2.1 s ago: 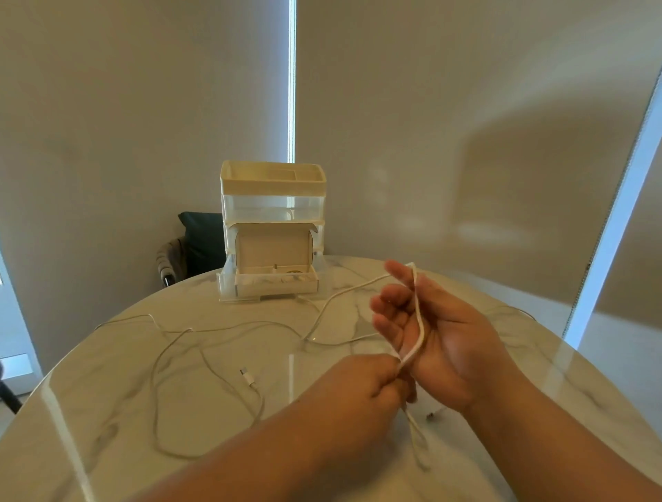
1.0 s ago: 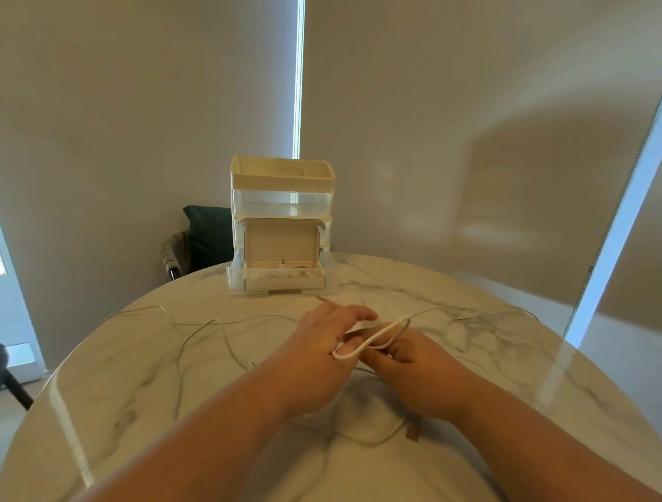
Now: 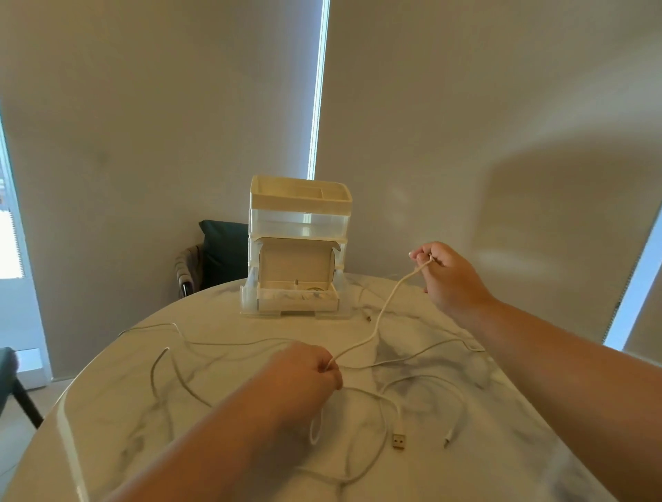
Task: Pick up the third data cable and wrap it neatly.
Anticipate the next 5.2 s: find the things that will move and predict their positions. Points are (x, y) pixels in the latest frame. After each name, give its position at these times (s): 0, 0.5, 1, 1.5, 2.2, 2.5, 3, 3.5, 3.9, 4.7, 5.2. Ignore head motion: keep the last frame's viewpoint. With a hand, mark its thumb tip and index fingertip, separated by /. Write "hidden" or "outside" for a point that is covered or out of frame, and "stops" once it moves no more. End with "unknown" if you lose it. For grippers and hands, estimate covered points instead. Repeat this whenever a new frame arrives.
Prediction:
white USB data cable: (364, 341) (330, 316) (343, 368) (368, 366) (362, 359) (376, 372) (402, 399) (372, 363) (372, 359) (370, 349) (355, 359)
left hand: (340, 373)/(343, 386) (324, 331)/(329, 349) (349, 346)/(350, 366) (357, 384)/(365, 371) (309, 345)/(319, 320) (370, 367)/(369, 367) (396, 417)/(398, 406) (357, 365)/(361, 367) (353, 361)/(354, 348) (349, 341)/(357, 333) (339, 319)/(340, 315)
right hand: (422, 252)/(411, 258) (401, 301)/(393, 268) (349, 392)/(352, 356) (379, 343)/(379, 349) (392, 347)/(415, 382) (388, 349)/(385, 367) (402, 338)/(393, 348) (404, 336)/(386, 344) (408, 340)/(391, 347) (400, 352)/(398, 363) (401, 371)/(407, 384)

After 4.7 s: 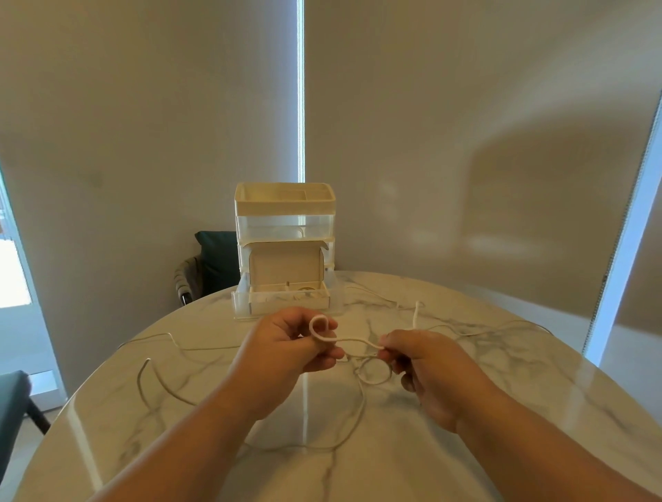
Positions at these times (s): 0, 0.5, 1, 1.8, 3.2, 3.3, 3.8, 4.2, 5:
white USB data cable: (350, 341) (334, 351) (321, 364) (319, 344) (340, 309) (346, 302) (370, 319) (367, 330) (332, 305)
left hand: (328, 335)/(335, 326) (315, 314)/(312, 310) (311, 305)/(303, 285) (321, 299)/(333, 294) (299, 296)/(318, 317) (299, 296)/(318, 317) (340, 330)/(350, 357) (343, 337)/(357, 362) (347, 327)/(344, 331)
right hand: (379, 341)/(377, 352) (382, 359)/(387, 371) (393, 346)/(401, 365) (350, 352)/(343, 356) (356, 366)/(340, 372) (367, 344)/(354, 348) (432, 303)/(410, 289) (396, 322)/(392, 304) (326, 395)/(321, 328)

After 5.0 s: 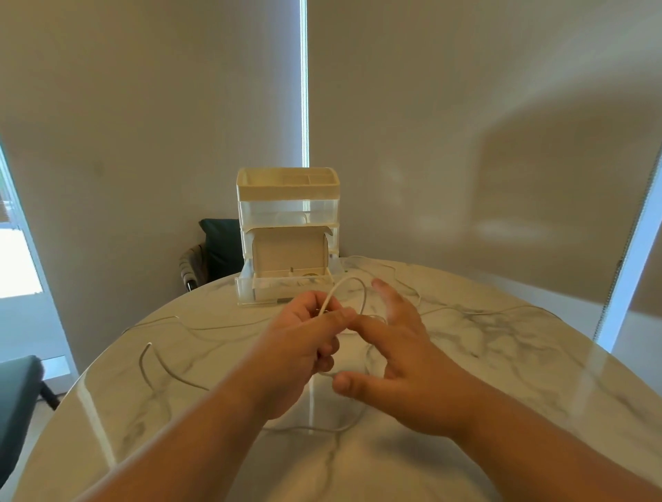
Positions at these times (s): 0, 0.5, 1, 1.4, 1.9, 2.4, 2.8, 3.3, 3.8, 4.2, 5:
white USB data cable: (334, 290) (312, 332) (362, 336) (377, 352) (377, 335) (370, 332) (370, 322) (373, 333) (370, 332) (357, 304) (336, 334)
left hand: (350, 312)/(347, 316) (320, 292)/(330, 293) (363, 328)/(377, 354) (381, 359)/(394, 390) (364, 354)/(360, 364) (355, 348)/(350, 358) (357, 332)/(361, 343) (365, 347)/(373, 363) (358, 336)/(375, 352) (341, 313)/(352, 323) (324, 292)/(347, 287)
right hand: (328, 380)/(323, 313) (326, 364)/(323, 379) (402, 286)/(344, 350) (352, 303)/(336, 348) (398, 306)/(397, 315) (399, 309)/(381, 304) (399, 300)/(387, 311) (387, 299)/(373, 334) (405, 294)/(395, 321) (381, 316)/(378, 322) (359, 353)/(351, 371)

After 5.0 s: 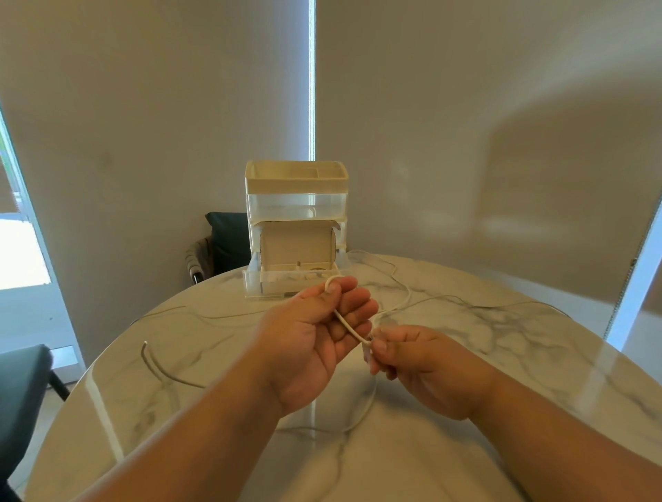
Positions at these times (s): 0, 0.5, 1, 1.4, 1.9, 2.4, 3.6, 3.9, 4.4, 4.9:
white USB data cable: (349, 326) (358, 318) (388, 331) (340, 312) (324, 320) (323, 324) (370, 336) (373, 333) (369, 323) (346, 342)
left hand: (337, 284)/(360, 280) (345, 285)/(365, 286) (385, 350)/(399, 373) (309, 271)/(317, 263) (301, 274)/(318, 262) (310, 289)/(324, 274) (368, 337)/(382, 360) (379, 346)/(391, 368) (366, 329)/(379, 361) (359, 335)/(378, 348)
right hand: (372, 346)/(363, 364) (379, 356)/(373, 358) (417, 293)/(414, 287) (358, 344)/(343, 357) (353, 370)/(329, 356) (351, 371)/(336, 362) (370, 332)/(359, 360) (376, 328)/(369, 350) (382, 319)/(377, 317) (385, 319)/(380, 315)

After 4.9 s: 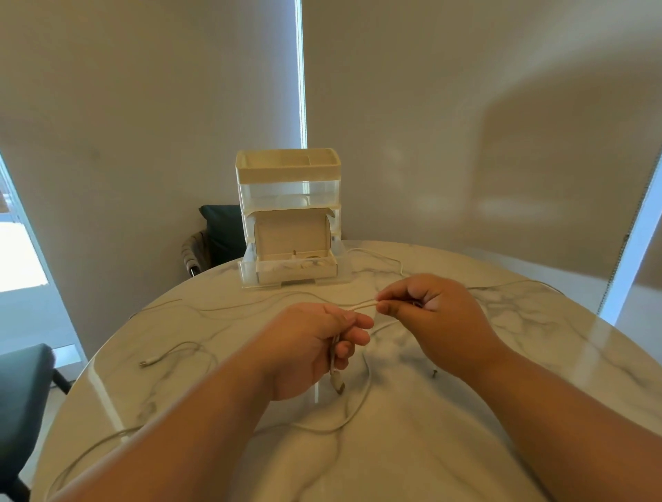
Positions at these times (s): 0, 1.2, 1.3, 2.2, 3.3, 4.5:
white USB data cable: (341, 326) (313, 303) (312, 304) (331, 299) (317, 292) (296, 291)
left hand: (354, 319)/(373, 330) (295, 275)/(298, 289) (294, 279)/(299, 292) (306, 270)/(306, 276) (293, 255)/(317, 245) (271, 260)/(289, 250)
right hand: (379, 302)/(374, 298) (322, 434)/(316, 398) (315, 437)/(308, 410) (359, 326)/(346, 336) (347, 323)/(342, 331) (340, 354)/(322, 342)

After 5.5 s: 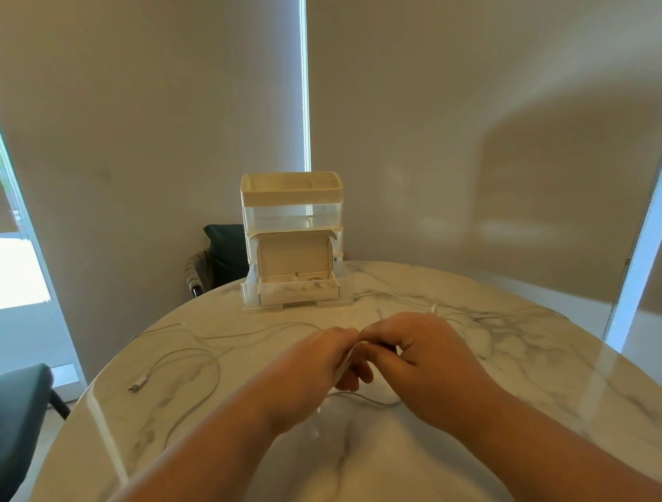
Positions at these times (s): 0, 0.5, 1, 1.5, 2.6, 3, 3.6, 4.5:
white USB data cable: (344, 362) (348, 379) (356, 367) (349, 346) (298, 320) (296, 321) (284, 318) (311, 313)
left hand: (363, 337)/(376, 369) (362, 376)/(384, 382) (358, 379)/(378, 389) (357, 338)/(359, 373) (261, 281)/(258, 303) (255, 283)/(255, 297) (247, 288)/(249, 288) (321, 320)/(334, 301)
right hand: (361, 342)/(351, 369) (369, 346)/(362, 351) (369, 350)/(363, 359) (383, 333)/(378, 346) (333, 378)/(331, 394) (331, 383)/(305, 364) (337, 379)/(315, 363) (345, 374)/(347, 385)

